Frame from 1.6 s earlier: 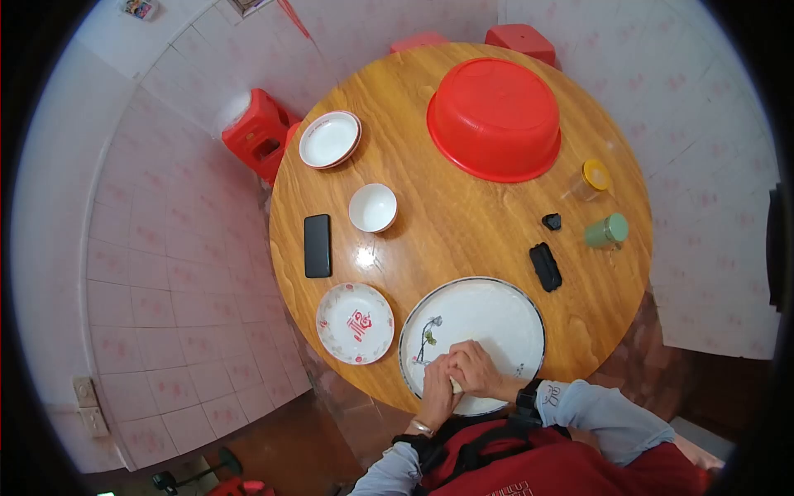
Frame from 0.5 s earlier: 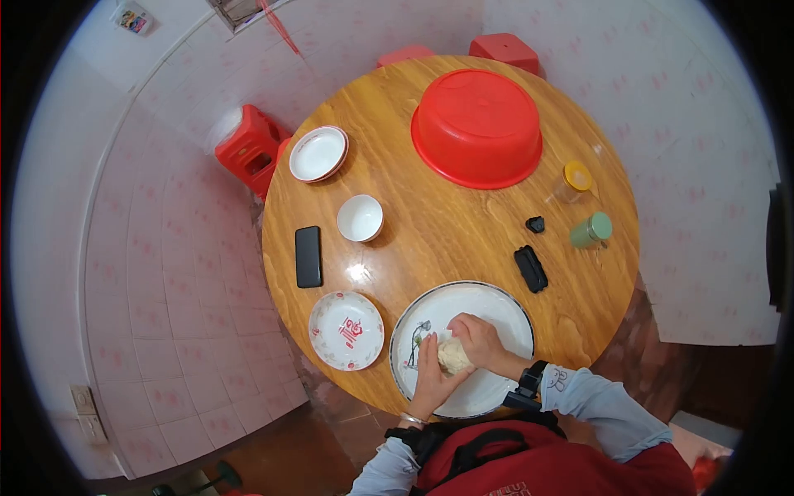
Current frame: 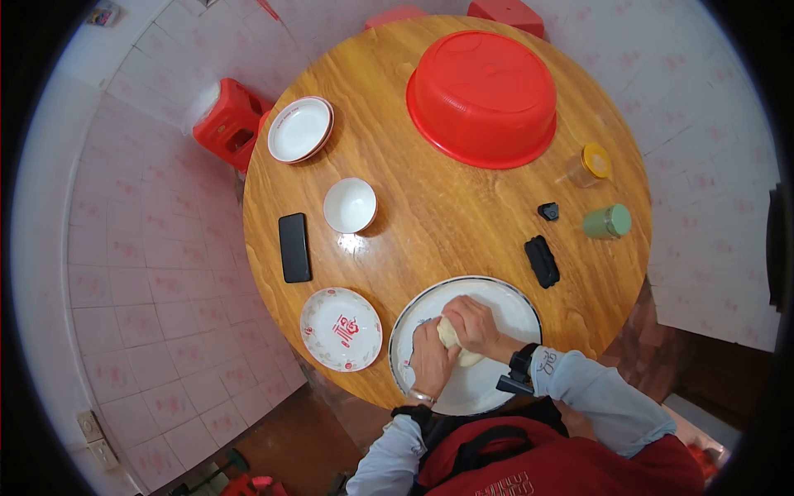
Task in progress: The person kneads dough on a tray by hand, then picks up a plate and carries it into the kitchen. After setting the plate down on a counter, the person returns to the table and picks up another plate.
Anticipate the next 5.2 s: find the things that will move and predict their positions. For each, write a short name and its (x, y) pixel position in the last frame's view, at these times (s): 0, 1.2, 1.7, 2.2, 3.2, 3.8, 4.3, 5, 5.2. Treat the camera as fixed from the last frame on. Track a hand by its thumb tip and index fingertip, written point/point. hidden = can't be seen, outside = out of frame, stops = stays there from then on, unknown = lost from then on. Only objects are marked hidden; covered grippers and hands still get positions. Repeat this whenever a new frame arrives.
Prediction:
pale dough ball: (454, 340) (458, 372) (462, 352) (473, 357) (464, 348) (476, 371) (469, 368) (475, 356) (471, 354)
left hand: (457, 346)/(440, 319) (469, 382)/(449, 353) (449, 332)/(437, 317) (471, 368)/(468, 335) (462, 337)/(457, 309) (478, 391)/(471, 347) (479, 383)/(452, 348) (466, 342)/(453, 319) (469, 363)/(453, 333)
right hand: (449, 314)/(449, 314) (456, 365)/(454, 355) (441, 310)/(443, 305) (471, 326)/(466, 328) (467, 305)/(465, 302) (467, 330)/(461, 339) (480, 365)/(477, 353) (473, 314)/(472, 308) (475, 307)/(465, 319)

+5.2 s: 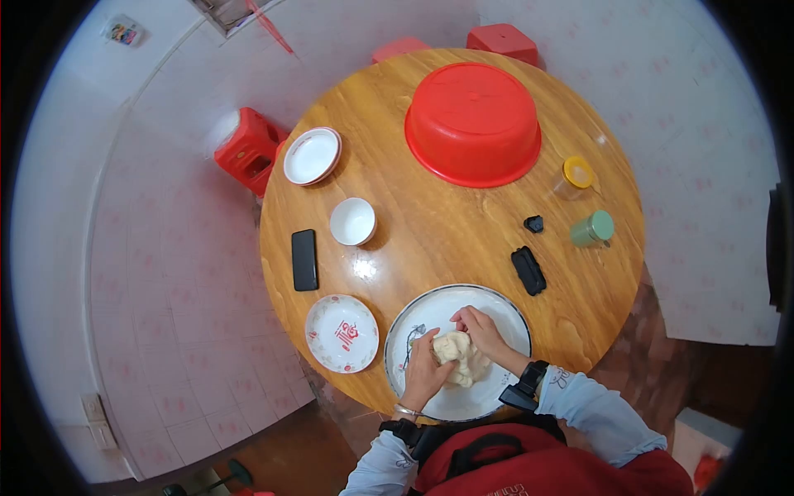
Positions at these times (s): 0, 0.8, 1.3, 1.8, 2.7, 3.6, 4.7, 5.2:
pale dough ball: (458, 355) (437, 375) (443, 357) (452, 368) (450, 364) (435, 396) (453, 369) (443, 385)
left hand: (456, 363)/(440, 334) (451, 382)/(433, 357) (441, 340)/(431, 320) (453, 380)/(445, 348) (451, 356)/(438, 330) (447, 409)/(424, 378) (451, 383)/(445, 346) (455, 398)/(433, 363)
right hand: (462, 311)/(453, 324) (432, 366)/(427, 354) (434, 312)/(434, 309) (443, 332)/(441, 335) (439, 323)/(438, 314) (435, 389)/(432, 380) (445, 330)/(441, 338) (447, 372)/(445, 366)

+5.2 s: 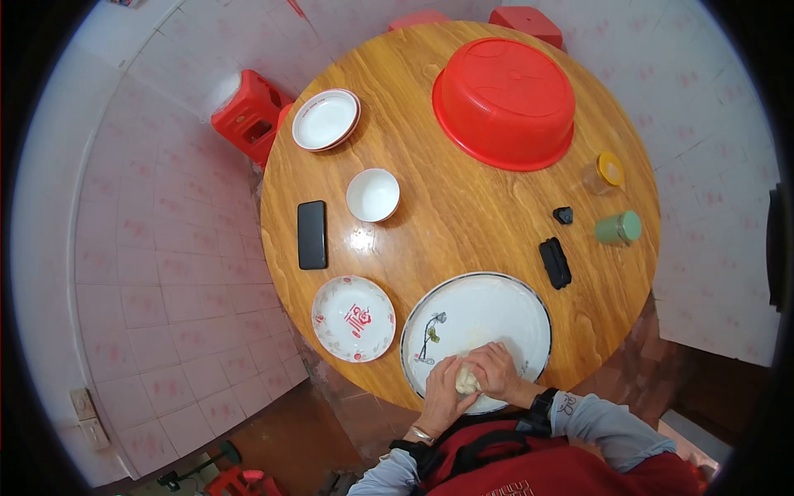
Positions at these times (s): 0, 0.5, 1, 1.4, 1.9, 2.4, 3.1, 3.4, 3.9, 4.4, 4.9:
pale dough ball: (466, 379) (473, 347) (476, 365) (474, 397) (478, 361) (477, 348) (457, 383) (451, 365) (457, 347) (502, 354) (479, 381)
left hand: (477, 393)/(457, 357) (470, 333)/(458, 306) (470, 377)/(459, 347) (477, 407)/(467, 372) (474, 352)/(457, 330) (479, 353)/(473, 327) (461, 399)/(449, 366) (453, 381)/(444, 347) (448, 344)/(432, 315) (517, 381)/(492, 326) (487, 392)/(475, 355)
right hand: (473, 366)/(470, 360) (470, 302)/(471, 298) (474, 327)/(466, 335) (472, 389)/(475, 367) (470, 326)/(472, 313) (479, 307)/(468, 316) (454, 379)/(452, 365) (450, 353)/(448, 344) (447, 310)/(449, 312) (507, 327)/(498, 322) (480, 375)/(479, 361)

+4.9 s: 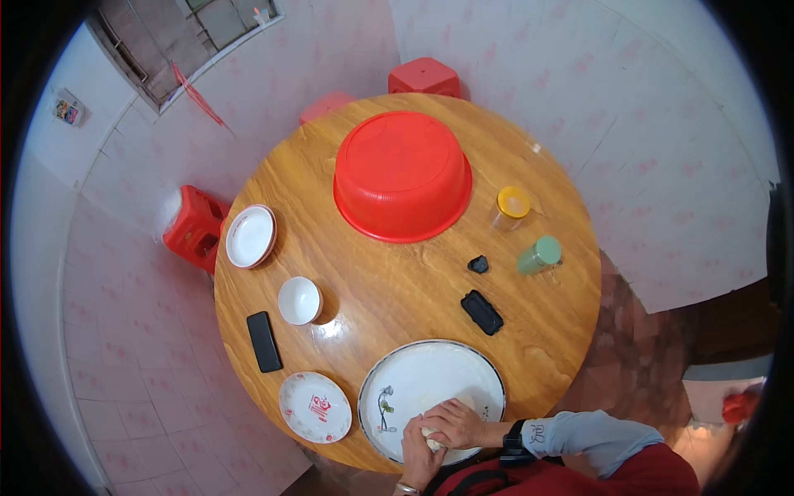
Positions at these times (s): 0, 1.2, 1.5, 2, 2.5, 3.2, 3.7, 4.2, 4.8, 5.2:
pale dough ball: (433, 438) (425, 416) (430, 428) (423, 397) (427, 411) (413, 415) (420, 402) (428, 432) (427, 427) (430, 409)
left hand: (449, 444)/(422, 417) (436, 429)/(406, 393) (441, 438)/(414, 410) (417, 392)/(398, 366) (419, 420)/(401, 395) (422, 426)/(400, 404) (411, 393)/(391, 380) (437, 443)/(409, 418) (432, 435)/(411, 413) (424, 403)/(404, 387)
right hand: (429, 433)/(423, 422) (408, 386)/(408, 384) (423, 416)/(418, 407) (403, 361)/(401, 353) (406, 372)/(409, 375) (407, 409)/(402, 400) (396, 367)/(397, 363) (422, 420)/(422, 412) (422, 418)/(420, 411) (419, 372)/(420, 372)

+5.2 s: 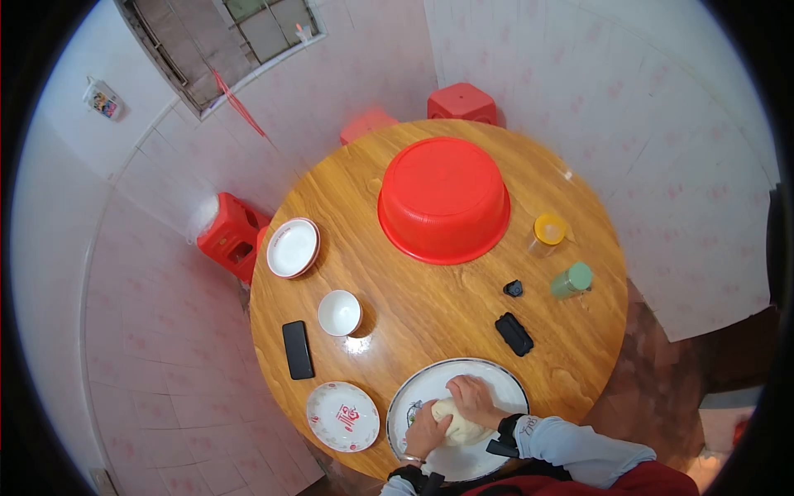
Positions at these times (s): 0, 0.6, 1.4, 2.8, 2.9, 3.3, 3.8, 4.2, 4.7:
pale dough ball: (458, 424) (466, 439) (457, 420) (462, 436) (466, 432) (464, 425) (447, 452) (457, 443) (459, 429)
left hand: (452, 418)/(434, 402) (472, 442)/(442, 408) (459, 414)/(433, 389) (460, 432)/(444, 409) (459, 421)/(446, 401) (454, 405)/(444, 390) (456, 458)/(442, 436) (458, 442)/(439, 422) (450, 408)/(432, 398)
right hand: (451, 388)/(451, 388) (442, 402)/(438, 402) (437, 390)/(436, 380) (448, 413)/(445, 405) (448, 398)/(447, 391) (447, 384)/(448, 381) (446, 444)/(445, 436) (447, 431)/(440, 419) (442, 393)/(441, 387)

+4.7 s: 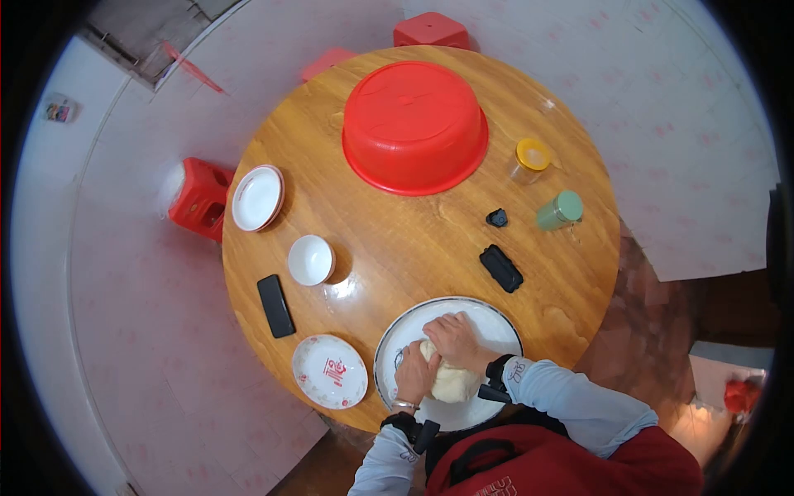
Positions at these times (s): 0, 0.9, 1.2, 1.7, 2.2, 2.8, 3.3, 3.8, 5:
pale dough ball: (450, 376) (438, 411) (441, 400) (444, 386) (438, 419) (436, 392) (437, 382) (434, 401) (426, 387)
left hand: (439, 354)/(419, 343) (453, 425)/(428, 399) (443, 400)/(421, 376) (439, 382)/(422, 362) (445, 430)/(428, 406) (430, 391)/(413, 365) (428, 376)/(410, 357) (422, 390)/(414, 378) (437, 397)/(414, 373)
right hand: (428, 337)/(427, 331) (442, 421)/(431, 409) (433, 390)/(424, 378) (425, 353)/(427, 354) (438, 410)/(435, 399) (425, 366)/(422, 356) (424, 344)/(425, 348) (420, 388)/(418, 376) (418, 363)/(417, 359)

